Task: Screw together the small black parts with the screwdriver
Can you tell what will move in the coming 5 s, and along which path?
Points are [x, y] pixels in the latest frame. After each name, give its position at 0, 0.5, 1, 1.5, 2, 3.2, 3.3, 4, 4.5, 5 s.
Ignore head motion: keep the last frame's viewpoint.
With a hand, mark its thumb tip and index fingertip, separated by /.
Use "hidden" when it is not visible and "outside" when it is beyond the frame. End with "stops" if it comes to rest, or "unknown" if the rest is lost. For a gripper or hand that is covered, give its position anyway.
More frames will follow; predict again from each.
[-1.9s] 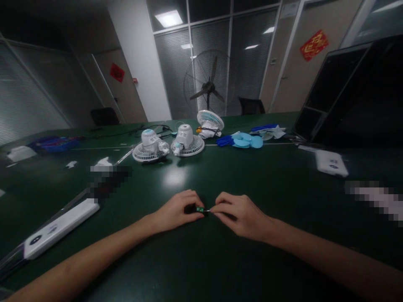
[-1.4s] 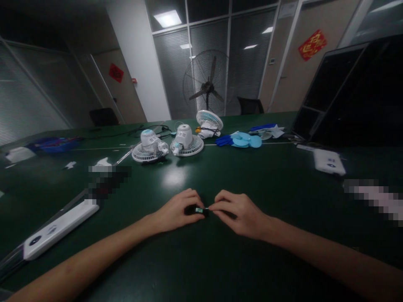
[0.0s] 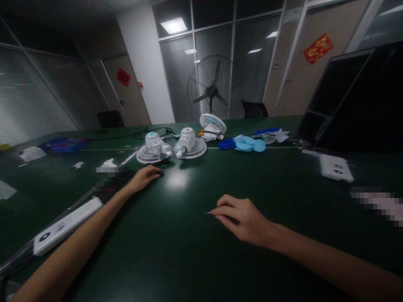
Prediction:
small round black part: [160, 174] [159, 174] [160, 173] [189, 195] [202, 214] [156, 173] stops
left hand: [160, 176]/[162, 173] [154, 174]/[153, 173] [161, 171]/[160, 168] [190, 198]/[191, 195] [203, 219]/[205, 214] [154, 177]/[155, 172] [151, 179]/[153, 174] [146, 181]/[146, 179] [148, 170]/[147, 167] [149, 169]/[148, 169]

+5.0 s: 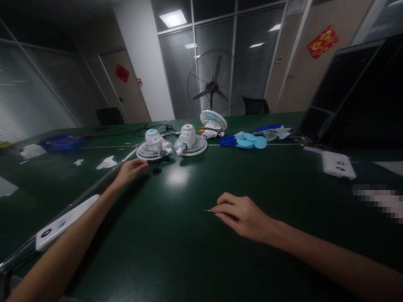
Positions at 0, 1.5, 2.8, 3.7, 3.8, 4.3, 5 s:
small round black part: [157, 171] [157, 171] [202, 209] [201, 213] [196, 207] [160, 171] [161, 172]
left hand: [149, 166]/[148, 166] [160, 169]/[158, 167] [203, 216]/[205, 210] [201, 218]/[205, 214] [194, 209]/[199, 207] [159, 174]/[160, 170] [155, 170]/[155, 169]

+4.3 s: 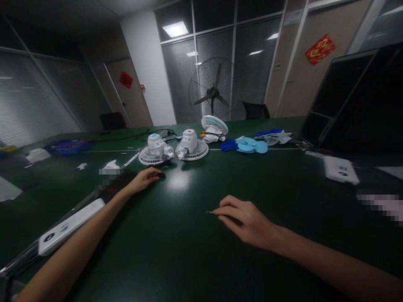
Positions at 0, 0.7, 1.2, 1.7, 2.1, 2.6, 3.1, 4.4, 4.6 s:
small screwdriver: [217, 214] [217, 214] [216, 214] [217, 214] [218, 210] [220, 216] [219, 217] [225, 203] [224, 202]
small round black part: [162, 175] [162, 176] [162, 175] [160, 174] [166, 178] [204, 216] [205, 216] [210, 214] [199, 197]
left hand: [161, 179]/[162, 174] [157, 174]/[156, 173] [162, 174]/[162, 173] [161, 174]/[159, 174] [168, 179]/[166, 179] [205, 221]/[207, 216] [207, 223]/[208, 218] [205, 223]/[215, 221] [194, 202]/[201, 199]
right hand: [222, 218]/[212, 214] [222, 219]/[213, 215] [222, 220]/[213, 215] [222, 219]/[212, 215] [222, 216]/[212, 210] [224, 220]/[215, 218] [222, 221]/[214, 218] [225, 205]/[218, 201] [225, 206]/[218, 202]

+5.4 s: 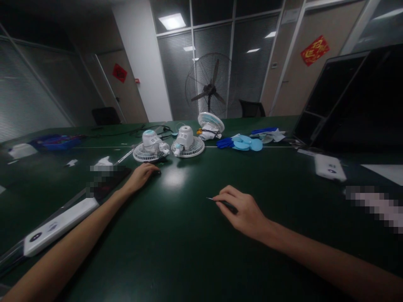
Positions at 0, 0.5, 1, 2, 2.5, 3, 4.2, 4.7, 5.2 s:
small screwdriver: [219, 201] [219, 201] [219, 202] [219, 202] [217, 204] [214, 213] [221, 197] stops
small round black part: [157, 173] [158, 173] [158, 173] [159, 173] [172, 184] [199, 213] [201, 206] [163, 178] [162, 178]
left hand: [155, 170]/[159, 171] [156, 171]/[156, 171] [153, 171]/[156, 168] [159, 172]/[159, 172] [173, 185]/[175, 183] [200, 217]/[203, 211] [201, 213]/[205, 209] [162, 175]/[164, 172] [159, 172]/[158, 172]
right hand: [220, 204]/[213, 200] [220, 205]/[212, 201] [220, 205]/[212, 201] [220, 206]/[212, 202] [219, 208]/[211, 204] [216, 217]/[208, 215] [221, 199]/[214, 195] stops

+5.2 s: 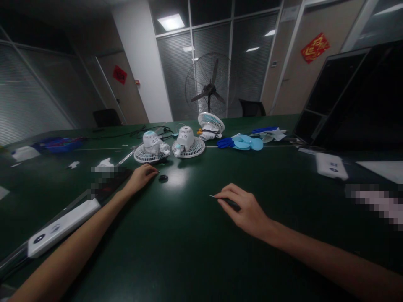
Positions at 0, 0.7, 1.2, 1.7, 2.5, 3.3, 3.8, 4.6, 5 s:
small screwdriver: [221, 199] [221, 200] [220, 200] [216, 212] [213, 214] [214, 217] [213, 215] [213, 211] [213, 211]
small round black part: [163, 179] [163, 179] [164, 179] [198, 208] [202, 214] [202, 216] [201, 216] [168, 178] [163, 177]
left hand: [160, 173]/[159, 173] [161, 176]/[160, 175] [164, 179]/[162, 176] [200, 214]/[200, 209] [205, 221]/[205, 214] [204, 224]/[206, 218] [204, 226]/[204, 217] [169, 180]/[170, 178] [155, 178]/[156, 177]
right hand: [222, 202]/[214, 198] [222, 203]/[214, 198] [221, 203]/[214, 199] [218, 215]/[210, 212] [216, 218]/[207, 215] [217, 220]/[207, 217] [217, 219]/[207, 216] [217, 216]/[207, 211] [218, 216]/[208, 211]

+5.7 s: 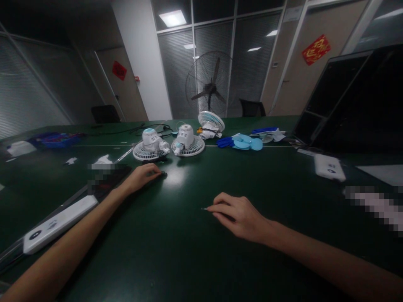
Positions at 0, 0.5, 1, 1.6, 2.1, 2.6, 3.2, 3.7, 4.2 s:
small round black part: [162, 174] [163, 174] [189, 194] [200, 210] [201, 213] [190, 200] [160, 171] stops
left hand: [160, 174]/[160, 174] [162, 172]/[161, 172] [187, 195]/[190, 193] [199, 216]/[204, 211] [202, 220]/[206, 215] [186, 202]/[193, 199] [159, 173]/[160, 170] [147, 180]/[150, 176] [156, 168]/[155, 168]

